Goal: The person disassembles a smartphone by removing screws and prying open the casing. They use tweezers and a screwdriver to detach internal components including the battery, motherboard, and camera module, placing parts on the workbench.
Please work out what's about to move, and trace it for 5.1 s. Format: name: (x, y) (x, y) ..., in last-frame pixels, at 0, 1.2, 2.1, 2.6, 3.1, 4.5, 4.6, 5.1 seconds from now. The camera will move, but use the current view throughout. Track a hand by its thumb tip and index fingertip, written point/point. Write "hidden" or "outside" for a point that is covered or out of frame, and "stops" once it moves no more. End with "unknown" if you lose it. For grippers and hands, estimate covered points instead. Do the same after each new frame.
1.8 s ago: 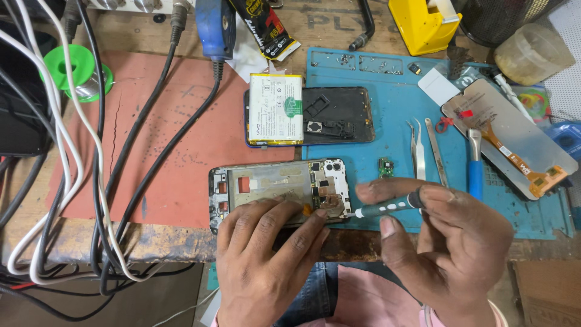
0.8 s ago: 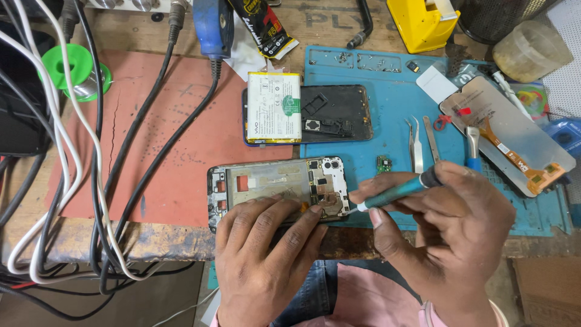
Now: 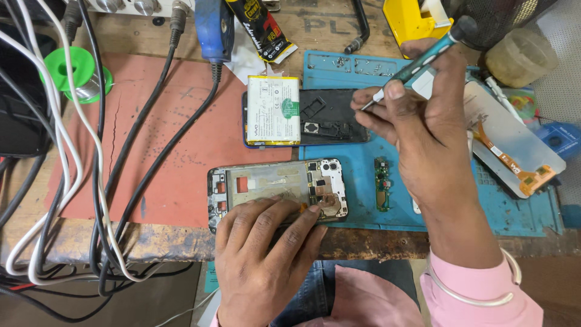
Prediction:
green precision screwdriver: (418, 65) (387, 176) (388, 174) (388, 173) (387, 173) (417, 127) (424, 126) (443, 122)
right hand: (395, 87)/(412, 54) (372, 198)/(431, 145) (385, 194)/(429, 136) (372, 193)/(422, 149) (369, 187)/(428, 136) (393, 131)/(413, 118) (396, 133)/(418, 117) (417, 129)/(445, 106)

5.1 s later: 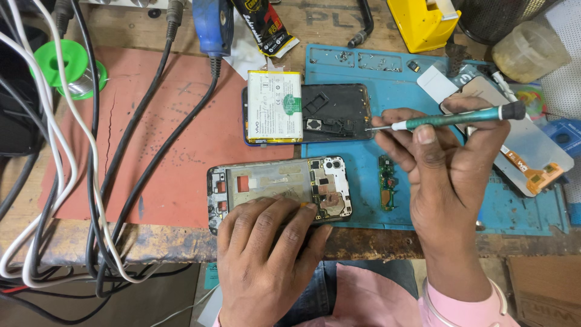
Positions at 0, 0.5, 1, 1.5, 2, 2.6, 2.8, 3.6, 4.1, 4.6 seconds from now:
green precision screwdriver: (449, 119) (441, 108) (449, 108) (452, 107) (461, 104) (465, 99) (455, 90) (420, 125) (402, 132) (398, 133)
right hand: (423, 126)/(452, 103) (419, 120)/(436, 95) (424, 117)/(441, 99) (430, 116)/(447, 93) (430, 121)/(448, 97) (437, 107)/(450, 86) (432, 105)/(449, 79) (396, 147)/(474, 103) (381, 148)/(451, 111) (378, 148)/(446, 113)

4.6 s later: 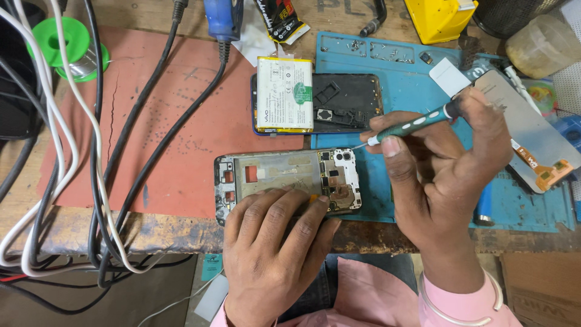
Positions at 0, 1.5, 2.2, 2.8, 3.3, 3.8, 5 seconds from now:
green precision screwdriver: (412, 125) (406, 115) (404, 118) (422, 113) (450, 85) (463, 77) (439, 161)
right hand: (389, 141)/(466, 105) (387, 138)/(456, 96) (378, 143)/(457, 92) (392, 142)/(483, 103) (417, 96)/(441, 74) (432, 89)/(450, 66) (411, 167)/(424, 151)

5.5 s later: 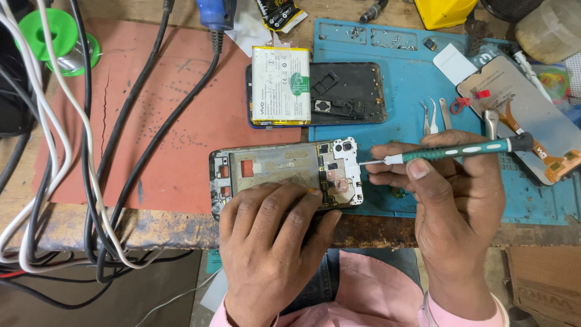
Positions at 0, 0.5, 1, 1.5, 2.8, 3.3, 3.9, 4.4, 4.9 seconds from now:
green precision screwdriver: (448, 153) (448, 150) (482, 150) (518, 196) (512, 256) (459, 306) (501, 311) (505, 194) (514, 193)
phone motherboard: (339, 174) (338, 174) (334, 168) (318, 194) (341, 212) (338, 208) (370, 206) (384, 183) (384, 188)
silver camera cover bracket: (350, 163) (350, 163) (345, 155) hidden hidden hidden (366, 206) (369, 175) (371, 177)
left hand: (332, 212)/(314, 194) (349, 213)/(322, 110) (350, 206)/(334, 96) (280, 222)/(311, 115) (275, 203)/(330, 150) (280, 209)/(320, 146) (328, 229)/(324, 152) (347, 220)/(329, 155) (342, 218)/(326, 156)
right hand: (420, 160)/(431, 145) (419, 156)/(429, 133) (457, 163)/(463, 142) (458, 200)/(470, 198) (360, 231)/(431, 200) (331, 238)/(434, 256) (382, 236)/(467, 252) (405, 211)/(455, 209) (416, 209)/(460, 211)

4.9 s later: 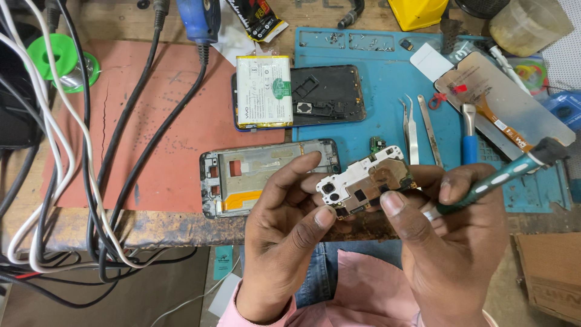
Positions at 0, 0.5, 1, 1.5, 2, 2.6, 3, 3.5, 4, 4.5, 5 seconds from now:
green precision screwdriver: (490, 182) (460, 189) (511, 219) (498, 222) (496, 236) (497, 255) (473, 290) (477, 295) (518, 229) (519, 204) (517, 233)
phone motherboard: (367, 183) (354, 190) (357, 194) (355, 192) (348, 191) (349, 191) (349, 191) (349, 195) (351, 192) (341, 191) (350, 181)
silver camera cover bracket: (354, 173) (348, 176) (357, 179) (354, 183) (349, 185) (349, 196) (347, 210) (358, 224) (364, 195) (368, 185) (363, 194)
left hand: (327, 213)/(313, 155) (338, 229)/(325, 171) (342, 212)/(333, 197) (341, 208)/(330, 195) (342, 206)/(328, 194) (343, 205)/(328, 192) (338, 212)/(321, 192) (338, 211)/(322, 195) (345, 204)/(332, 193) (357, 212)/(338, 177) (362, 208)/(353, 189)
right hand: (400, 202)/(442, 202) (384, 212)/(422, 209) (401, 202)/(464, 205) (385, 193)/(447, 198) (378, 198)/(441, 197) (380, 209)/(438, 207) (371, 221)/(434, 234) (378, 229)/(444, 247) (399, 205)/(466, 204) (401, 197)/(471, 195) (400, 207)/(467, 204)

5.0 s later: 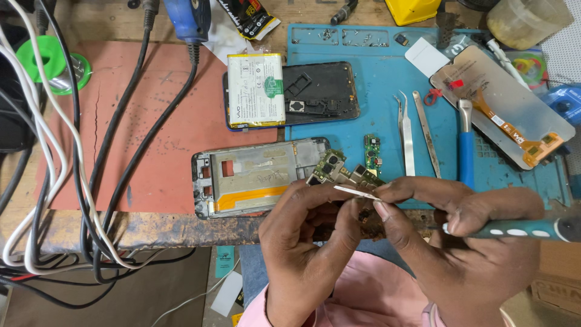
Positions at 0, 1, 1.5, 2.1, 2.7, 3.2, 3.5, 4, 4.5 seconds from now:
green precision screwdriver: (513, 231) (547, 164) (424, 56) (466, 255) (468, 230) (457, 230) (461, 235) (465, 242) (462, 243)
phone mid-frame chassis: (261, 177) (261, 177) (261, 177) (261, 177) (261, 179) (262, 179) (265, 177) (255, 181) (165, 154)
phone motherboard: (345, 180) (349, 192) (337, 200) (331, 202) (339, 190) (336, 190) (339, 190) (345, 186) (345, 185)
silver camera cover bracket: (358, 193) (412, 109) (317, 94) stops
left hand: (357, 207)/(347, 188) (359, 205)/(335, 169) (351, 210)/(321, 187) (345, 208)/(316, 186) (268, 218)/(198, 151) (278, 220)/(210, 141) (280, 218)/(221, 134) (271, 220)/(205, 144) (197, 182)/(101, 151)
right hand: (395, 205)/(462, 202) (442, 127)/(500, 149) (380, 89)/(411, 87) (352, 238)/(426, 217) (360, 219)/(427, 202) (355, 219)/(418, 200) (359, 219)/(425, 202) (359, 218)/(428, 204) (358, 217)/(426, 207)

